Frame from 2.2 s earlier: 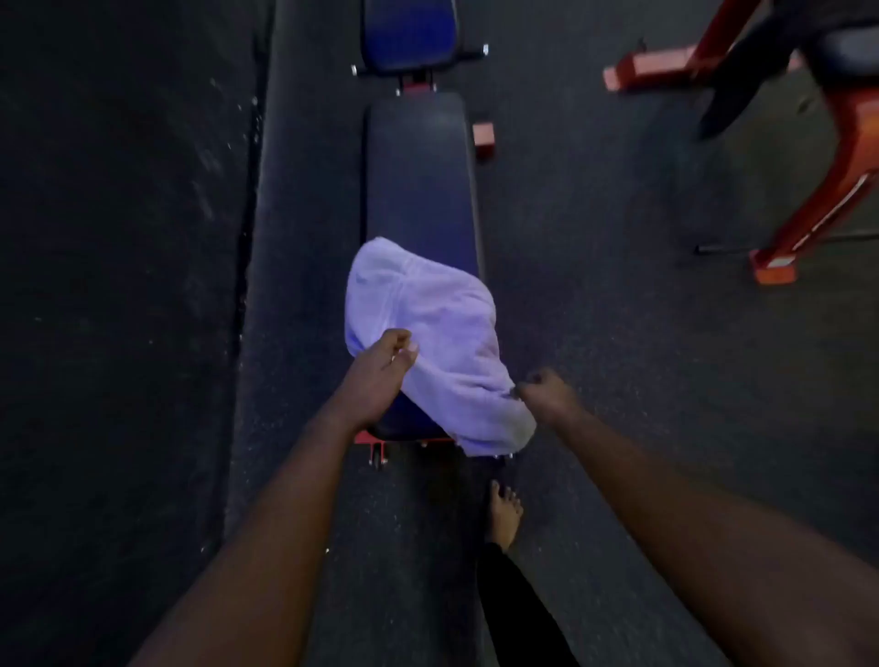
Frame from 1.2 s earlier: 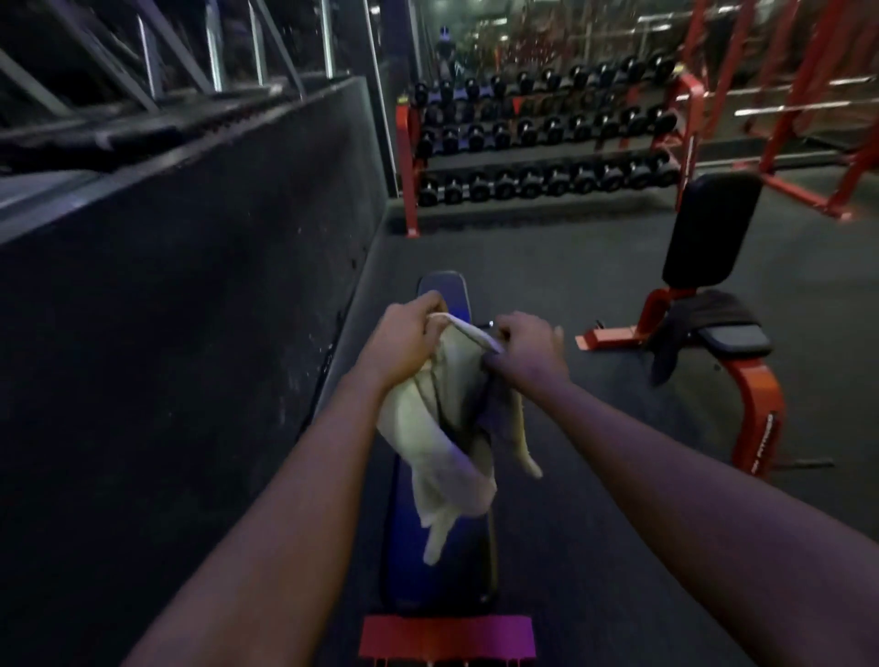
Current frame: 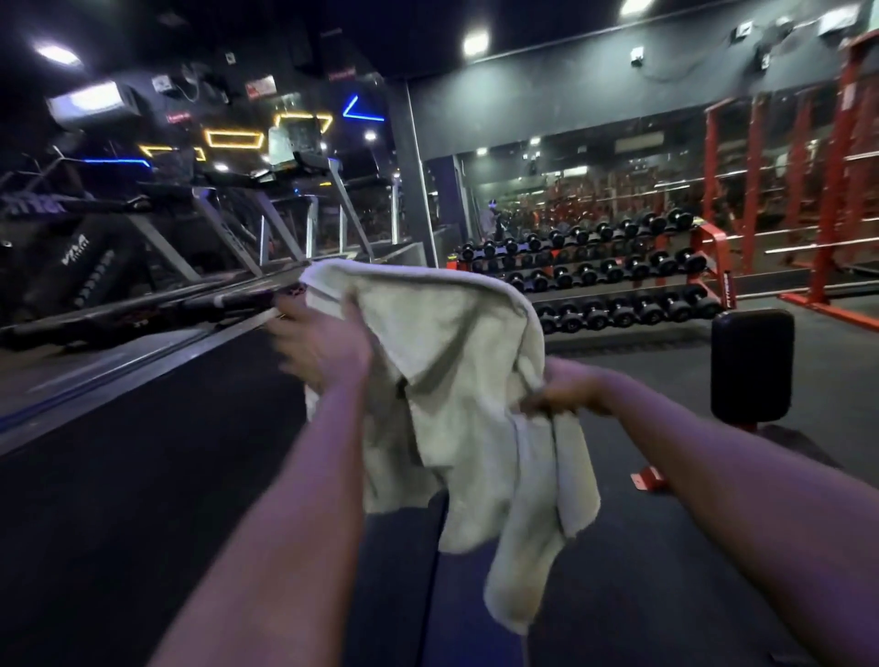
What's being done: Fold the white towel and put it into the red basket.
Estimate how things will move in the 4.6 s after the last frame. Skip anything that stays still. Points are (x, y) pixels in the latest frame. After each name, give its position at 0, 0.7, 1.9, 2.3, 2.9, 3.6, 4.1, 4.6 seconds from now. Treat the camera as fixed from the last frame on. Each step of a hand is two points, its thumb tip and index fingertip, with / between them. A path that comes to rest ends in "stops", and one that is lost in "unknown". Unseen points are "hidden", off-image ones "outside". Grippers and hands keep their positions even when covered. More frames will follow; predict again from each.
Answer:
white towel: (453, 406) (560, 495) (502, 498) (489, 495) (488, 523) (483, 515) (468, 515) (502, 515)
left hand: (348, 299)/(287, 306) (496, 500)/(488, 482) (343, 365)/(358, 356) (331, 379)/(350, 363) (318, 385)/(342, 375) (354, 402)/(343, 398) (446, 357)/(456, 340) (410, 418)/(414, 416)
right hand: (515, 404)/(514, 389) (511, 373)/(495, 367) (630, 428)/(634, 432) (643, 415)/(646, 422) (631, 414)/(639, 413) (575, 381)/(586, 387) (472, 394)/(468, 371) (551, 394)/(541, 390)

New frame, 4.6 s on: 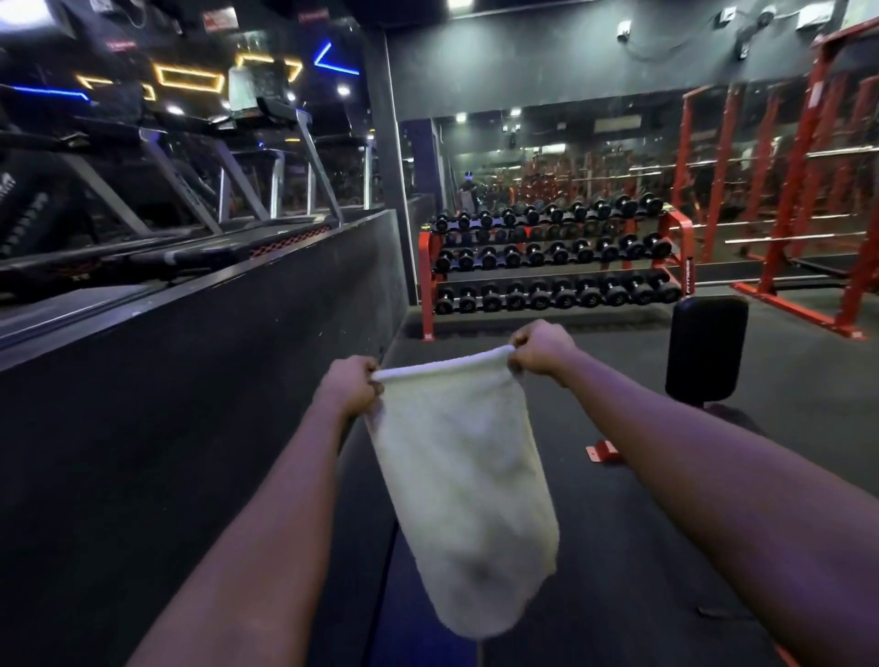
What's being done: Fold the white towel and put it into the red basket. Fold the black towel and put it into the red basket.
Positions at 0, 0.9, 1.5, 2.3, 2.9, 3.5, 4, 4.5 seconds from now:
white towel: (464, 488) (424, 654) outside (785, 660) outside outside outside hidden
left hand: (373, 388)/(377, 386) (361, 599)/(362, 607) (402, 628)/(389, 632) (790, 582)/(765, 564) outside outside outside outside/(876, 412)
right hand: (521, 367)/(511, 363) (482, 610)/(478, 611) (455, 637)/(480, 640) outside outside outside outside outside

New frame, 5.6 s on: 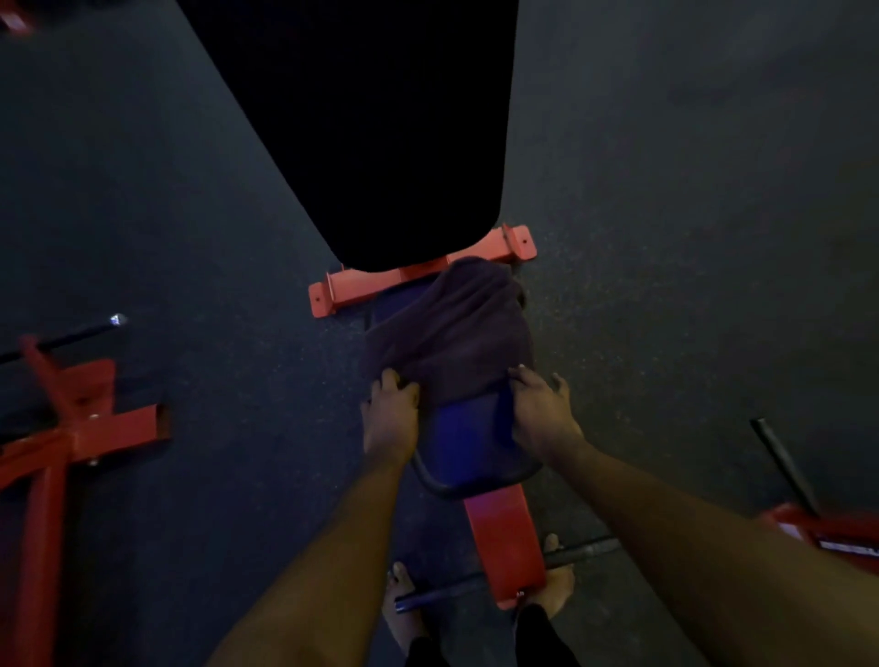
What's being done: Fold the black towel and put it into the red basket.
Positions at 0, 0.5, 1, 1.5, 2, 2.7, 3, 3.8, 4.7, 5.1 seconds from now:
black towel: (450, 334) (462, 336) (392, 383) (291, 252) (470, 404) (668, 217) (645, 120) (504, 141) (643, 330) (841, 223)
left hand: (409, 399)/(410, 399) (428, 377)/(446, 368) (366, 128)/(296, 132) unknown
right hand: (518, 420)/(508, 376) (511, 400)/(507, 386) (532, 263)/(536, 268) unknown

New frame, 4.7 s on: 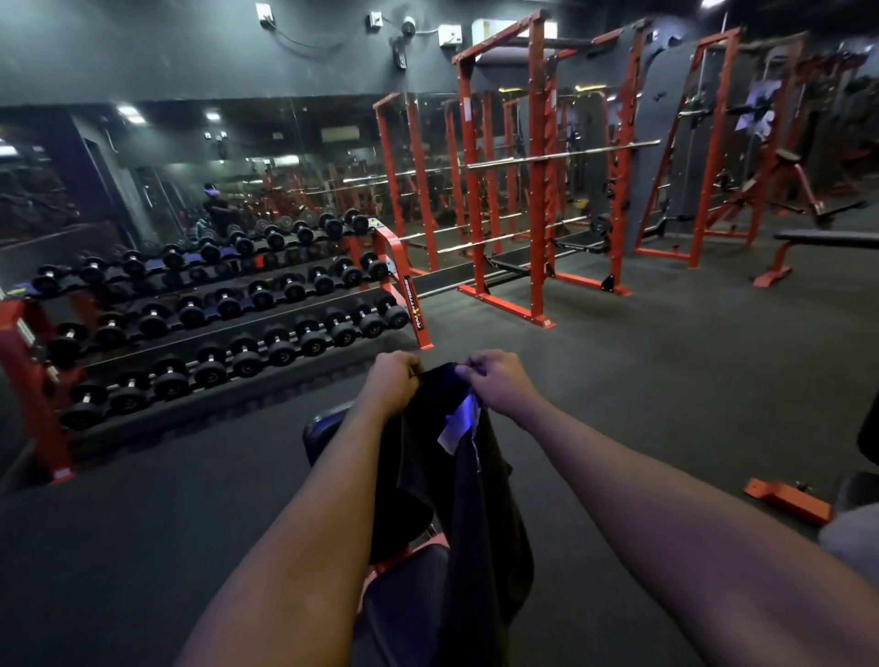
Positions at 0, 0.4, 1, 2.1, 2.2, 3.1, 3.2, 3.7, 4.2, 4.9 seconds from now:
black towel: (464, 509) (493, 471) (469, 534) (441, 496) (439, 495) (420, 453) (415, 441) (395, 444) (455, 564) (448, 501)
left hand: (415, 380)/(420, 382) (412, 422)/(408, 427) (452, 390)/(443, 374) (354, 290)/(359, 278) (312, 289)/(321, 285) (392, 321)/(403, 321) (377, 310)/(391, 310) (258, 277)/(254, 264) (376, 374)/(377, 365) (426, 363)/(425, 341)
right hand: (460, 371)/(463, 379) (508, 336)/(515, 351) (480, 392)/(489, 403) (463, 439)/(469, 442) (470, 432)/(475, 440) (450, 400)/(460, 399) (446, 402)/(457, 400) (500, 438)/(505, 434) (470, 435)/(476, 432) (442, 371)/(443, 359)

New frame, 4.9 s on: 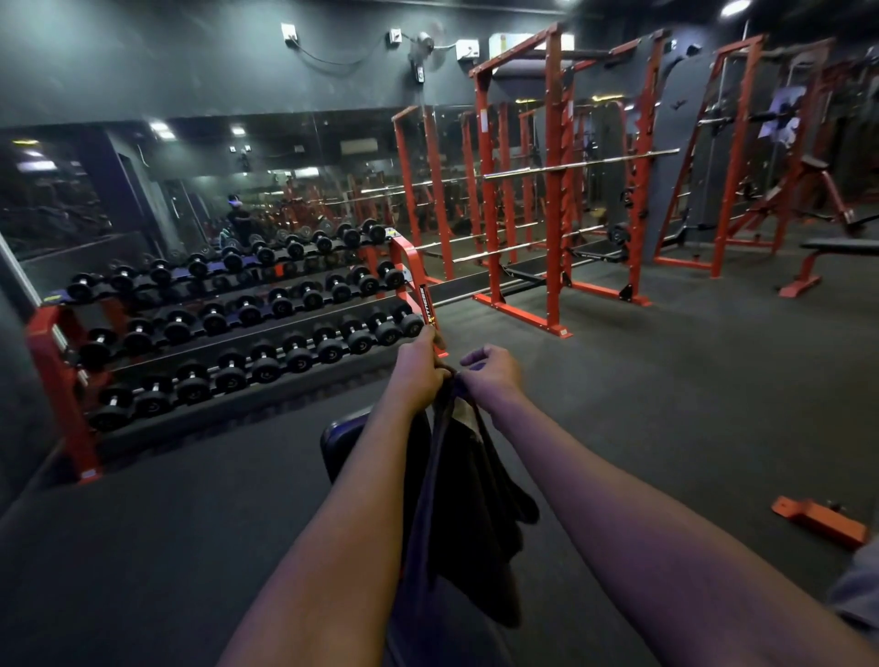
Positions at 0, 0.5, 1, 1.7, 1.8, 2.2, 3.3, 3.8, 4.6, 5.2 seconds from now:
black towel: (464, 509) (438, 516) (494, 542) (446, 479) (443, 485) (425, 484) (429, 508) (448, 539) (452, 648) outside
left hand: (443, 370)/(442, 349) (449, 398)/(442, 362) (445, 390)/(442, 368) (308, 369)/(311, 338) (299, 377)/(302, 349) (284, 385)/(279, 364) (401, 395)/(407, 366) (364, 425)/(366, 427) (403, 627)/(401, 636) (421, 646)/(401, 651)
right hand: (459, 379)/(460, 367) (447, 386)/(452, 382) (448, 399)/(458, 384) (504, 457)/(512, 437) (523, 444)/(522, 431) (548, 380)/(549, 386) (427, 391)/(426, 392) (470, 401)/(461, 396) (496, 586)/(501, 601) (461, 650)/(488, 628)

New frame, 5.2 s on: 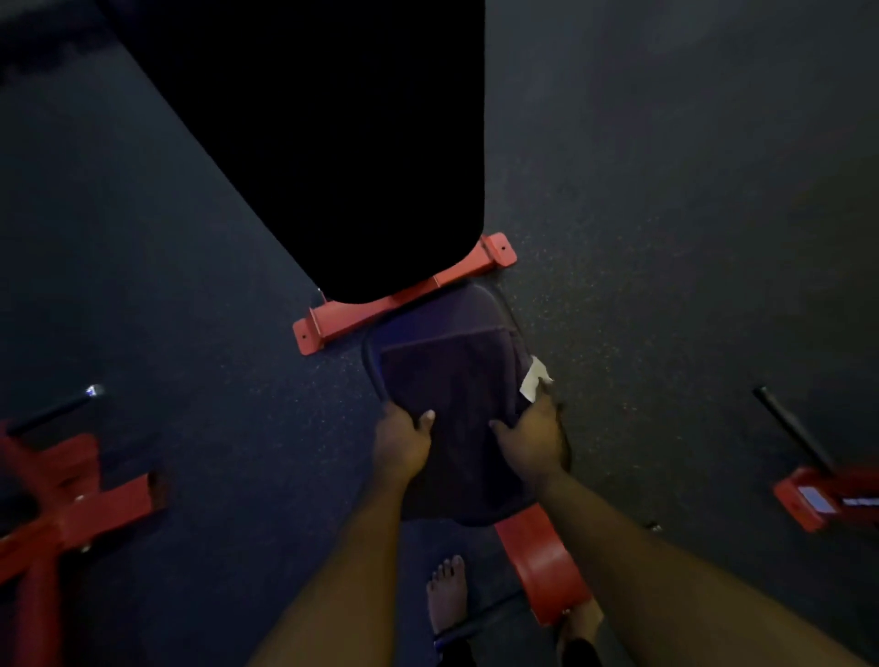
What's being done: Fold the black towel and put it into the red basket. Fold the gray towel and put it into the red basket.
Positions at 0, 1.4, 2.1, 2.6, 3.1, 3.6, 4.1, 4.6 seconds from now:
black towel: (460, 419) outside outside outside hidden hidden hidden hidden

